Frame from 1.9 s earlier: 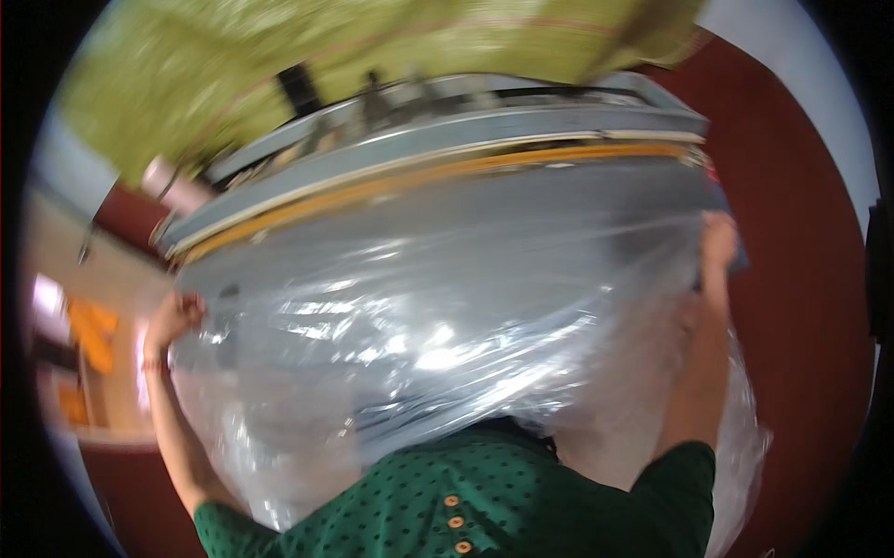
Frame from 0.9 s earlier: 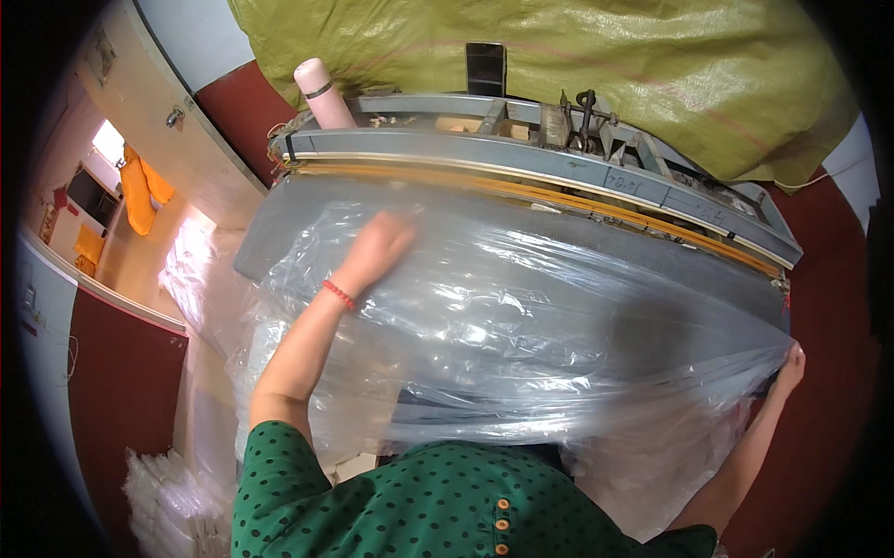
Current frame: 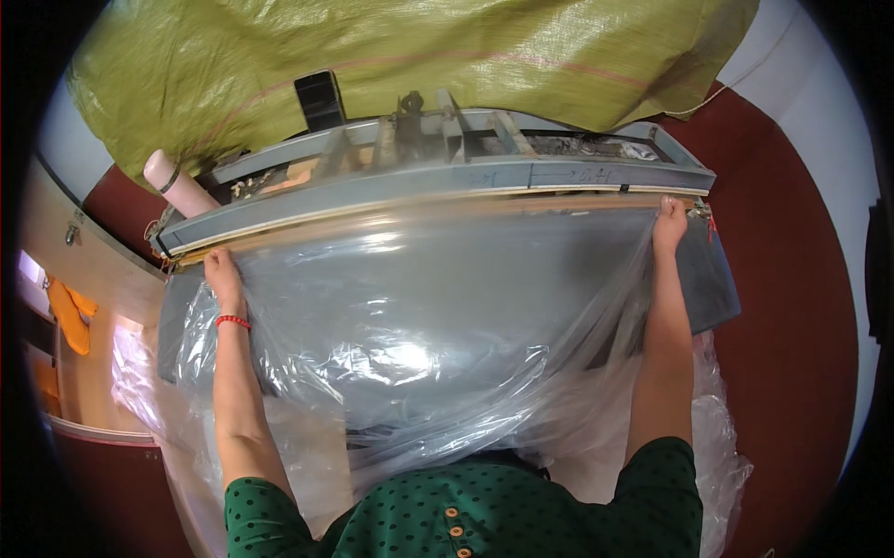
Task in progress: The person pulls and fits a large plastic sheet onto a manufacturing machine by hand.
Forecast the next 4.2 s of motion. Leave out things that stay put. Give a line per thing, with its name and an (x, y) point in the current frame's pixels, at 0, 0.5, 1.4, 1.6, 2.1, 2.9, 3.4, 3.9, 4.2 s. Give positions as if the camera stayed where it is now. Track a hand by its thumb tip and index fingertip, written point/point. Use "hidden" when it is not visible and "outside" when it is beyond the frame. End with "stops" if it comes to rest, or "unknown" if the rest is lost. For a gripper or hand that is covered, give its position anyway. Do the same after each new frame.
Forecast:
large clear plastic sheet: (440, 335) (437, 341) (373, 378) (395, 388) (432, 378) (419, 398) (401, 392) stops
left hand: (220, 247)/(227, 254) (212, 255)/(213, 255) (207, 348)/(208, 349) (248, 358)/(247, 344) (242, 353)/(245, 327) (252, 360)/(252, 359) (234, 412)/(233, 392) (240, 385)/(224, 367) (234, 326)/(226, 313)
right hand: (663, 198)/(663, 203) (684, 202)/(687, 204) (557, 252)/(564, 259) (596, 263)/(604, 272) (656, 271)/(662, 283) (691, 274)/(695, 283) stops

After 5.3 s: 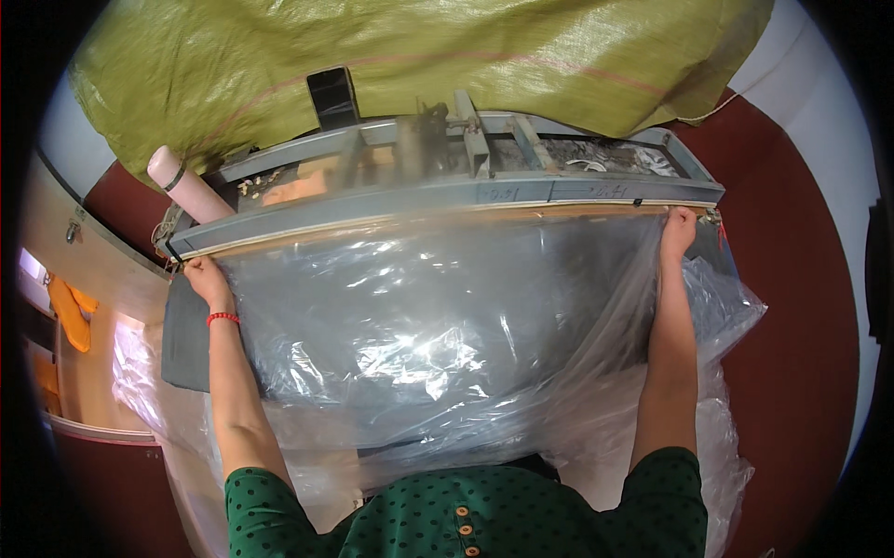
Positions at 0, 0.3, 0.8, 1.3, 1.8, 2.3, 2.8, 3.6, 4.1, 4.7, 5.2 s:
large clear plastic sheet: (454, 342) (452, 348) (485, 389) (452, 407) (385, 444) (380, 443) (372, 436) (376, 438) (375, 438) (417, 397) (387, 465)
left hand: (202, 253)/(205, 258) (200, 261)/(200, 259) (219, 404)/(216, 395) (208, 385)/(216, 372) (383, 398)/(322, 329) (345, 337)/(341, 338) (339, 339)/(343, 335) (331, 351)/(324, 353) (335, 352)/(326, 355) (359, 476)/(371, 465) (157, 441)/(158, 435)
right hand: (673, 208)/(674, 210) (681, 211)/(685, 210) (749, 333)/(755, 342) (679, 214)/(656, 209) (429, 279)/(439, 263) (375, 336)/(360, 296) (369, 338)/(370, 335) (362, 363)/(369, 354) (347, 348)/(352, 339) (568, 220)/(565, 207) (760, 311)/(757, 310)

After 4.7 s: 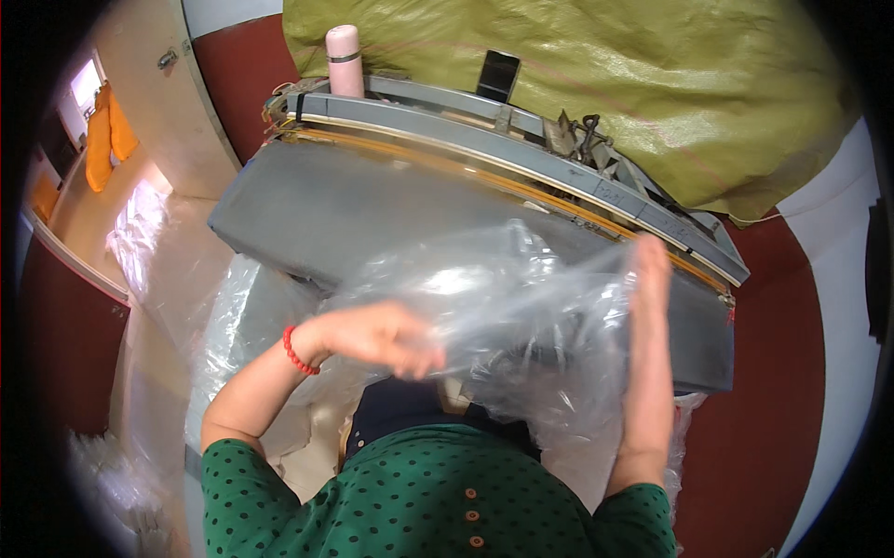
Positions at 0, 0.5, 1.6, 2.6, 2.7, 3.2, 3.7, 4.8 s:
large clear plastic sheet: (496, 321) (420, 387) (538, 337) (541, 369) (532, 360) (491, 315) (483, 311) (449, 311)
left hand: (425, 369)/(438, 364) (155, 283)/(158, 278) (283, 132)/(280, 132) (425, 360)/(444, 346) (388, 338)/(410, 327) (146, 121)/(142, 124) (149, 181)/(162, 183) (364, 219)/(367, 197)
right hand: (643, 239)/(641, 232) (741, 394)/(739, 395) (720, 333)/(719, 343) (720, 334)/(720, 339) (723, 335)/(722, 341) (722, 331)/(721, 337) (727, 337)/(724, 342) (738, 357)/(732, 358)

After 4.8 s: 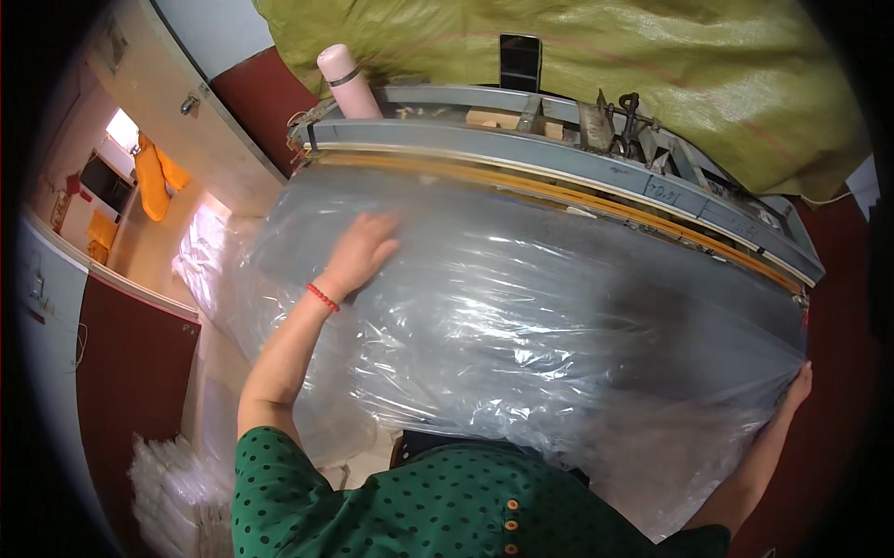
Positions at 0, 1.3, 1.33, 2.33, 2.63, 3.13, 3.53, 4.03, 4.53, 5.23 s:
large clear plastic sheet: (496, 328) (583, 324) (580, 324) (461, 357) (512, 376) (552, 353) (584, 373) (575, 378) (572, 358) (490, 323)
left hand: (393, 243)/(394, 219) (343, 157)/(343, 169) (345, 157)/(344, 169) (260, 271)/(262, 266) (332, 365)/(343, 367) (256, 154)/(243, 146) (306, 213)/(298, 203) (563, 415)/(602, 394) (346, 249)/(373, 238) (373, 291)/(393, 250)
right hand: (809, 363)/(803, 363) (787, 281)/(785, 287) (789, 284)/(786, 289) (476, 243)/(483, 245) (737, 279)/(737, 281) (810, 383)/(809, 393) (798, 357)/(801, 365) stops

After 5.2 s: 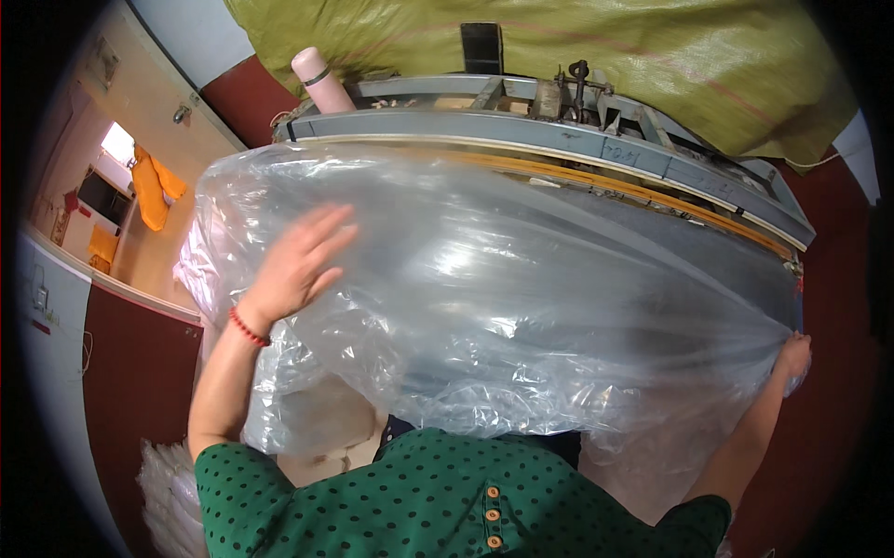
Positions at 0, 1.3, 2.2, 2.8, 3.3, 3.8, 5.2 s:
large clear plastic sheet: (475, 307) (551, 314) (547, 305) (466, 314) (469, 339) (516, 356) (518, 351)
left hand: (340, 268)/(355, 228) (339, 161)/(344, 168) (326, 157)/(327, 158) (264, 231)/(266, 220) (225, 201)/(228, 200) (346, 235)/(339, 203) (449, 227)/(429, 230)
right hand: (799, 332)/(801, 339) (804, 278)/(803, 282) (782, 255)/(784, 257) (512, 197)/(519, 204) (780, 313)/(780, 318) (790, 328)/(794, 333) (794, 329)/(793, 337)

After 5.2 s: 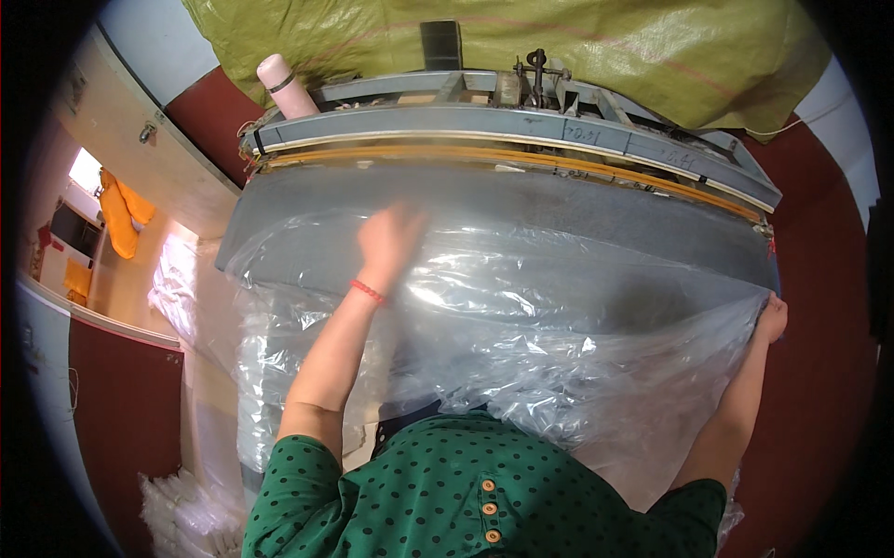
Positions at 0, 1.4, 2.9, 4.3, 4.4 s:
large clear plastic sheet: (503, 335) (522, 286) (413, 349) (427, 303) (446, 299)
left hand: (426, 218)/(407, 222) (338, 153)/(337, 158) (372, 250)/(349, 257) (268, 208)/(260, 193) (271, 199)/(260, 196)
right hand: (774, 293)/(774, 301) (730, 207)/(733, 213) (399, 256)/(393, 245) (771, 283)/(773, 292) (780, 292)/(785, 297)

